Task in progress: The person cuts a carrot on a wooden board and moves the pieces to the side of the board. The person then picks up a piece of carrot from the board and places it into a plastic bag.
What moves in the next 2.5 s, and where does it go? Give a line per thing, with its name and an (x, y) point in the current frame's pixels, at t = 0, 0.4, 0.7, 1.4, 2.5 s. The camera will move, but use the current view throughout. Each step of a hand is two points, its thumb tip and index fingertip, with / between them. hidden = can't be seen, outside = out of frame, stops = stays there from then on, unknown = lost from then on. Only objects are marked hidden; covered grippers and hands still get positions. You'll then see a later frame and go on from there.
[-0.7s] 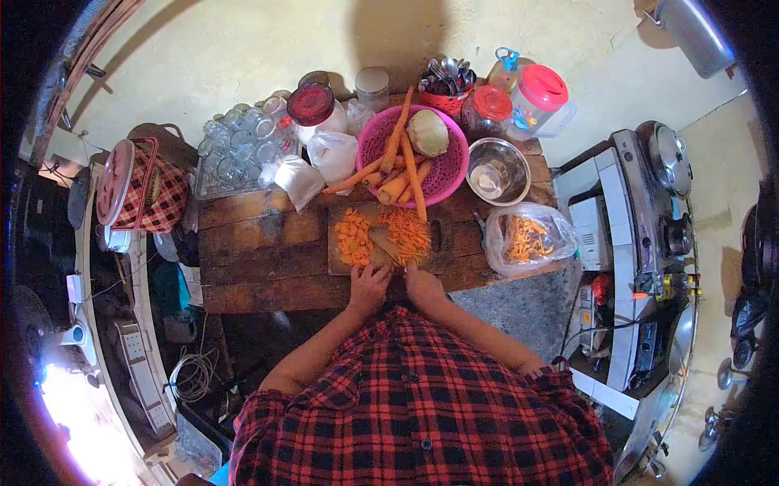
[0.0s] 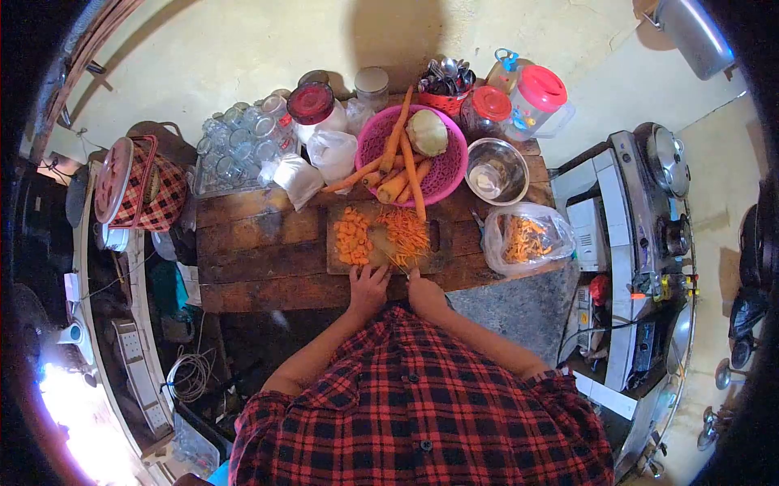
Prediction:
kitchen knife: (391, 253) (390, 256) (391, 253) (390, 258) (418, 264)
left hand: (384, 281)/(390, 267) (385, 284)/(389, 269) (385, 285)/(388, 271) (385, 284)/(388, 270) (417, 283)/(418, 258)
right hand: (409, 284)/(418, 276) (406, 277)/(415, 270) (407, 283)/(416, 275) (407, 279)/(412, 276) (436, 275)/(437, 267)

